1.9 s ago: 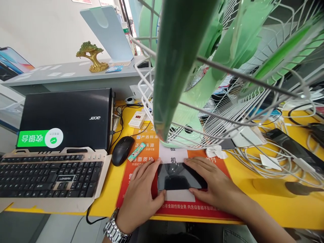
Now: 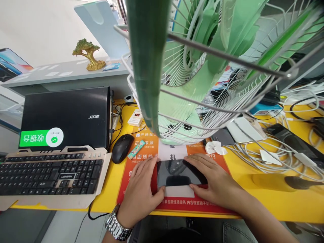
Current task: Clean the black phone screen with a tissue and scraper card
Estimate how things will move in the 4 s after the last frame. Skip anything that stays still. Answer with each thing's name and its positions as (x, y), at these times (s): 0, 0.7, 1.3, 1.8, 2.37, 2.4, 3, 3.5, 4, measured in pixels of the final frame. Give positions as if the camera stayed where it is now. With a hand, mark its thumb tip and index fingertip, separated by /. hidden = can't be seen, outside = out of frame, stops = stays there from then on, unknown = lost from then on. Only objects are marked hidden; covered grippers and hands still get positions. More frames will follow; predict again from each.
right hand: (194, 183)/(185, 159) (194, 183)/(185, 160) (205, 183)/(195, 158) (206, 183)/(196, 157) (205, 182)/(197, 155) (205, 183)/(198, 155) (205, 182)/(197, 155) (205, 182)/(197, 156) (214, 185)/(202, 156)

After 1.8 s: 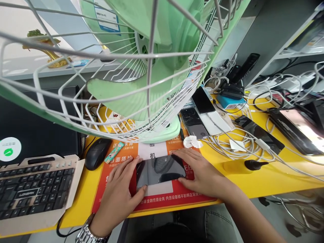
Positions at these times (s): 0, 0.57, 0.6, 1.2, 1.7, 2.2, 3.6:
right hand: (183, 176)/(173, 153) (182, 176)/(175, 150) (183, 176)/(175, 150) (182, 176)/(174, 151) (183, 176)/(174, 151) (190, 177)/(178, 151) (186, 176)/(177, 153)

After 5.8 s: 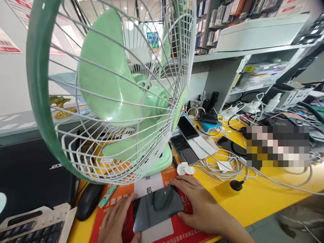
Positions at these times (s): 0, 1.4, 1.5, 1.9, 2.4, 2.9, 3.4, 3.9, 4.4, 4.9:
left hand: (128, 226)/(132, 196) (132, 227)/(135, 195) (132, 227)/(135, 195) (132, 227)/(137, 196) (131, 226)/(136, 196) (131, 230)/(134, 195) (131, 229)/(135, 194) (134, 227)/(136, 194) (134, 226)/(137, 194) (134, 227)/(143, 205)
right hand: (185, 214)/(170, 183) (182, 208)/(171, 182) (182, 208)/(171, 181) (183, 208)/(171, 181) (182, 208)/(171, 183) (182, 208)/(171, 183) (182, 206)/(171, 183) (182, 207)/(171, 183) (182, 207)/(171, 183) (181, 208)/(169, 191)

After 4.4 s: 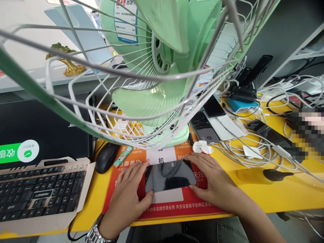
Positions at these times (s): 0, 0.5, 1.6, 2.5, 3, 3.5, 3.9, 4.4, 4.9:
small white scraper card: (252, 152) (252, 152) (252, 152) (252, 152) (308, 138) (286, 192) (181, 170) (179, 176) (188, 169)
left hand: (145, 187)/(149, 162) (146, 188)/(155, 173) (147, 188)/(155, 176) unknown
right hand: (194, 182)/(186, 159) (194, 183)/(183, 165) (171, 201)/(164, 177) (266, 150)/(254, 146) (309, 131)/(307, 141) (290, 187)/(275, 188) (179, 169)/(188, 181) (178, 173)/(179, 175) (184, 170)/(191, 177)

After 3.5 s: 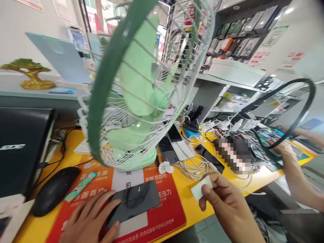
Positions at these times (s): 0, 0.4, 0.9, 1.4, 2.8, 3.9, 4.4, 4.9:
small white scraper card: (201, 188) (146, 190) (144, 194) (153, 188) (146, 190) hidden hidden (150, 202)
right hand: (201, 183)/(199, 187) (145, 189)/(151, 199) (143, 192)/(144, 194) (149, 189)/(154, 196) (146, 188)/(151, 196) (142, 197)/(147, 194) unknown

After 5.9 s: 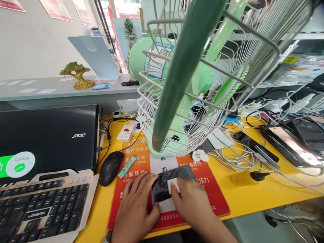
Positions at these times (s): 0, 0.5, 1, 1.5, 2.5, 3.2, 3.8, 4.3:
small white scraper card: (173, 185) (160, 184) (171, 176) (160, 176) (177, 173) (188, 179) (196, 182) (193, 168)
left hand: (150, 199)/(157, 177) (155, 197)/(158, 177) (154, 197)/(159, 176) (153, 198)/(159, 176) (154, 195)/(157, 174) stops
right hand: (176, 184)/(177, 192) (165, 183)/(166, 190) (173, 174)/(175, 181) (162, 176)/(163, 182) (179, 171)/(182, 178) (194, 176)/(198, 186) (198, 180)/(204, 192) (194, 166)/(199, 176)

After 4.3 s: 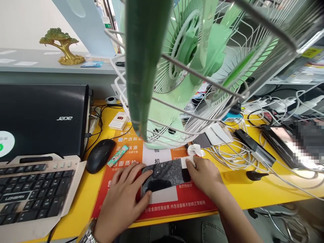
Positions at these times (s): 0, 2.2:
small white scraper card: (187, 162) (162, 166)
left hand: (145, 188)/(151, 173) (143, 188)/(147, 164)
right hand: (188, 160)/(191, 171) (165, 164)/(167, 171)

